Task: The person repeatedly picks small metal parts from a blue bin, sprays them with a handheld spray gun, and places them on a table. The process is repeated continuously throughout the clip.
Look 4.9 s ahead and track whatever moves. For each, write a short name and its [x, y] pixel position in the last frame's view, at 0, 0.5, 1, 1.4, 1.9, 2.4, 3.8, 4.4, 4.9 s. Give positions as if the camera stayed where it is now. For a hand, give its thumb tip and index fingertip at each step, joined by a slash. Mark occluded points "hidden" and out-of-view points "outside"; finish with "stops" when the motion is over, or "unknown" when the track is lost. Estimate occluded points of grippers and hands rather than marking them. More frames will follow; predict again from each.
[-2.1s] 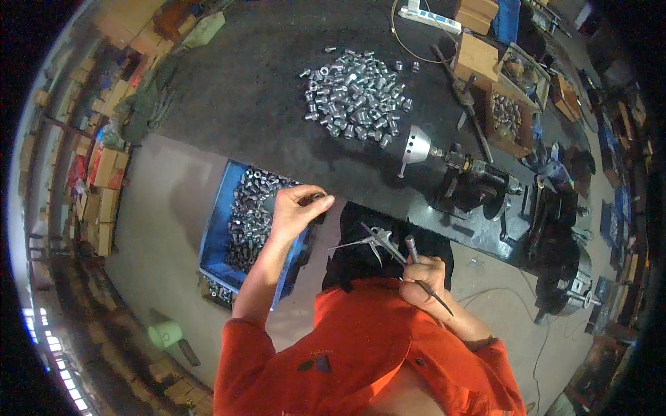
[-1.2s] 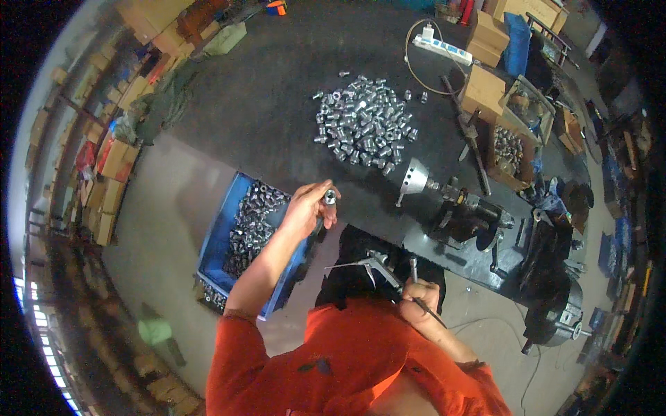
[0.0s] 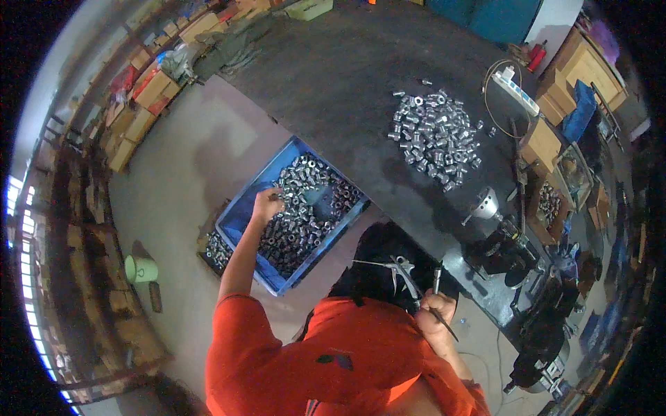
thin metal file and cylindrical gauge bunch: [433, 300] [431, 301] [419, 303] [406, 303] [400, 304] [401, 305] [403, 289] [428, 302] [429, 303]
small silver metal fitting: hidden hidden [322, 204] [379, 261] [384, 266] [387, 271] [377, 255] [432, 120] hidden
left hand: [280, 201]/[283, 193] [291, 201]/[295, 194] [318, 198]/[322, 199] [379, 247]/[385, 264] [390, 265]/[388, 267] [392, 278]/[395, 276] [379, 262]/[384, 251] [428, 128]/[432, 117] [303, 196]/[306, 187]
right hand: [421, 306]/[423, 310] [420, 307]/[422, 310] [409, 311]/[413, 313] [395, 315]/[404, 315] [392, 318]/[399, 316] [394, 319]/[400, 317] [395, 301]/[405, 301] [416, 308]/[423, 313] [414, 308]/[420, 312]

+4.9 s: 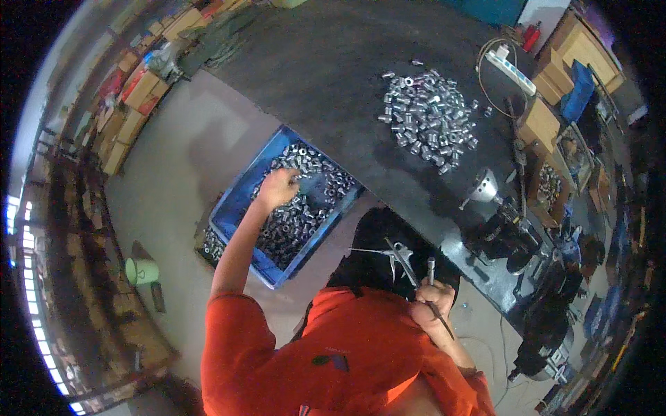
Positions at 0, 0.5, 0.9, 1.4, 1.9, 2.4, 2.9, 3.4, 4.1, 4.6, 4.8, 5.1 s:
thin metal file and cylindrical gauge bunch: [429, 291] [425, 289] [417, 287] [414, 287] [400, 285] [397, 283] [395, 285] [408, 288] [400, 277] [417, 289] [415, 288] [404, 285]
small silver metal fitting: hidden hidden hidden [293, 199] [373, 247] [372, 244] [380, 250] [369, 231] [374, 244] [415, 86] hidden hidden
left hand: [296, 186]/[298, 177] [300, 205]/[302, 197] [297, 211]/[294, 203] [297, 205]/[290, 203] [367, 234]/[379, 247] [365, 230]/[378, 249] [382, 256]/[387, 250] [377, 243]/[379, 235] [373, 248]/[382, 236] [415, 94]/[410, 82] [370, 133]/[371, 119] [276, 211]/[279, 200]
right hand: [414, 297]/[420, 301] [414, 295]/[419, 300] [409, 297]/[413, 300] [405, 300]/[413, 302] [389, 301]/[399, 300] [389, 299]/[396, 298] [389, 302]/[392, 298] [402, 303]/[411, 303] [390, 292]/[400, 292] [405, 299]/[417, 305] [404, 299]/[414, 304] [397, 296]/[407, 301]

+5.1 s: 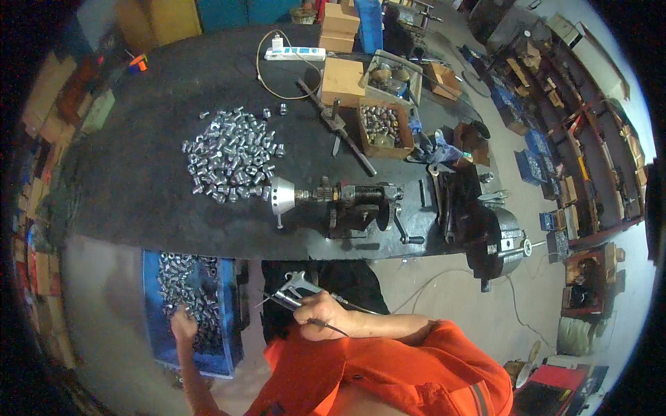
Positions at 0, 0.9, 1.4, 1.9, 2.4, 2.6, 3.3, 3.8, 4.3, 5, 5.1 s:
thin metal file and cylindrical gauge bunch: [303, 311] [307, 309] [310, 309] [302, 307] [303, 308] [302, 308] [301, 310] [305, 309] [321, 311] stops
small silver metal fitting: hidden hidden [199, 292] [257, 292] [254, 289] [257, 289] [259, 292] [265, 292] [253, 291] [226, 272] [222, 265]
left hand: [190, 315]/[186, 305] [208, 322]/[202, 322] [196, 300]/[195, 290] [260, 297]/[255, 285] [260, 297]/[256, 284] [265, 298]/[258, 285] [268, 304]/[264, 286] [277, 300]/[273, 290] [255, 293]/[250, 283] [233, 280]/[229, 270] [230, 271]/[225, 263]
right hand: [306, 322]/[316, 321] [308, 318]/[318, 319] [309, 324]/[318, 322] [307, 324]/[312, 319] [306, 324]/[315, 319] [306, 325]/[315, 319] [306, 326]/[313, 321] [313, 325]/[319, 319] [321, 324]/[330, 320] stops

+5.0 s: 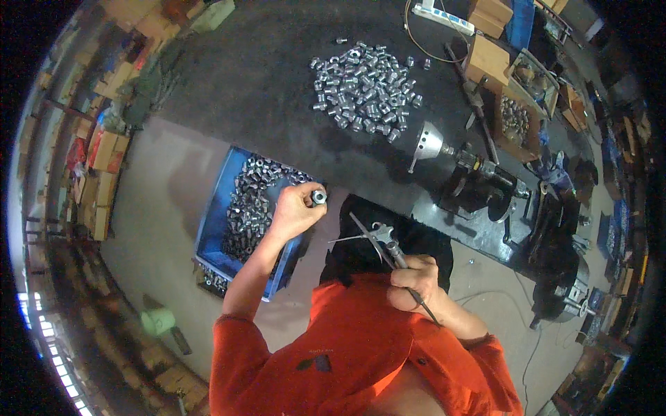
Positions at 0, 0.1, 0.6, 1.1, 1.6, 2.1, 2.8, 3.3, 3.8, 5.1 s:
thin metal file and cylindrical gauge bunch: [402, 272] [402, 272] [410, 268] [416, 268] [404, 267] [406, 268] [377, 270] [378, 268] [377, 271] [379, 263]
small silver metal fitting: [318, 197] [318, 188] [303, 104] hidden hidden hidden hidden hidden hidden hidden
small silver metal fitting: hidden hidden hidden hidden hidden hidden [325, 233] [342, 236] [350, 241] [343, 234]
left hand: [323, 207]/[322, 196] [324, 197]/[322, 187] [299, 111]/[302, 103] [273, 141]/[273, 128] [250, 217]/[246, 212] [251, 218]/[249, 215] [316, 222]/[322, 221] [335, 226]/[350, 238] [353, 250]/[359, 236] [347, 238]/[347, 226]
right hand: [396, 293]/[408, 291] [395, 289]/[407, 290] [401, 281]/[409, 283] [405, 277]/[411, 281] [395, 278]/[398, 278] [398, 278]/[402, 280] [374, 289]/[382, 285] [375, 286]/[383, 283] [374, 287]/[378, 284] [375, 279]/[388, 277]

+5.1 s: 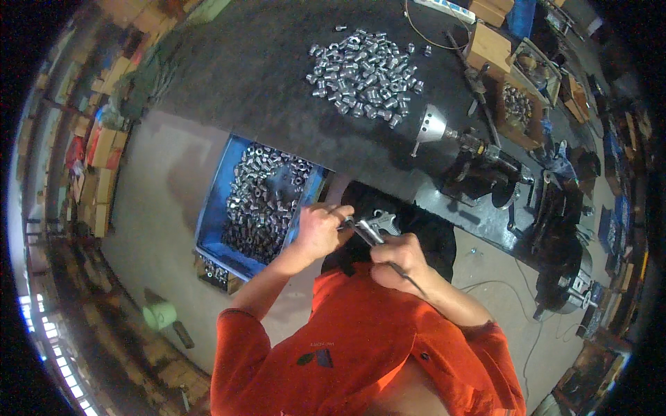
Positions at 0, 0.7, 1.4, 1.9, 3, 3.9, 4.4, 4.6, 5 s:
thin metal file and cylindrical gauge bunch: [382, 251] [416, 251] [409, 251] [405, 253] [383, 254] [380, 258] [411, 264] [396, 251] [395, 254]
small silver metal fitting: [344, 222] [322, 108] [316, 106] stops
small silver metal fitting: hidden hidden hidden hidden [344, 222] [355, 227] [336, 211] [340, 218] [328, 190]
left hand: [349, 226]/[349, 213] [325, 114]/[322, 98] [244, 210]/[245, 202] [262, 214]/[258, 205] [332, 207]/[351, 221] [357, 237]/[364, 218] [338, 214]/[339, 203] [342, 220]/[344, 208] [333, 193]/[333, 180]
right hand: [377, 267]/[391, 265] [404, 262]/[414, 265] [402, 252]/[407, 262] [397, 264]/[401, 265] [379, 272]/[389, 270] [378, 274]/[387, 271] [402, 276]/[416, 274] [385, 268]/[399, 265] [385, 267]/[399, 266]

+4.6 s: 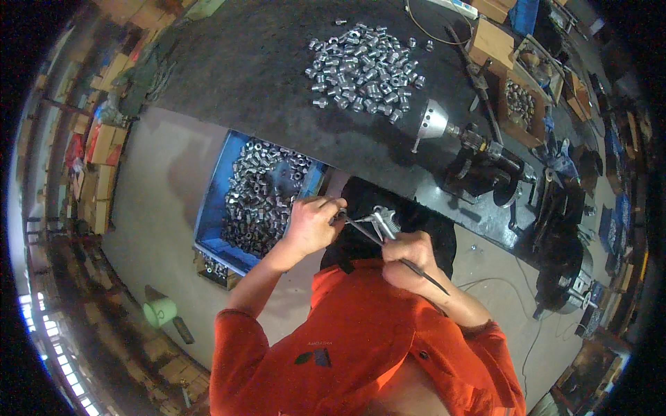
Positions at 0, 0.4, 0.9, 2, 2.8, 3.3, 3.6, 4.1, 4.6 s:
thin metal file and cylindrical gauge bunch: [395, 249] [394, 252] [420, 248] [411, 250] [399, 253] [388, 254] [382, 253] stops
small silver metal fitting: [339, 214] [327, 186] [332, 112] [324, 97] stops
small silver metal fitting: hidden hidden hidden hidden [247, 213] [304, 205] [350, 218] [349, 220] [353, 224]
left hand: [341, 217]/[343, 205] [332, 188]/[332, 176] [333, 118]/[330, 108] [249, 215]/[250, 206] [249, 217]/[245, 212] [295, 196]/[302, 194] [341, 204]/[360, 219] [345, 208]/[354, 218] [359, 234]/[362, 220]
right hand: [384, 265]/[398, 263] [385, 264]/[399, 264] [406, 257]/[415, 260] [402, 251]/[408, 260] [390, 263]/[399, 266] [380, 269]/[392, 267] [378, 271]/[387, 268] [377, 269]/[384, 269] [375, 275]/[382, 270]

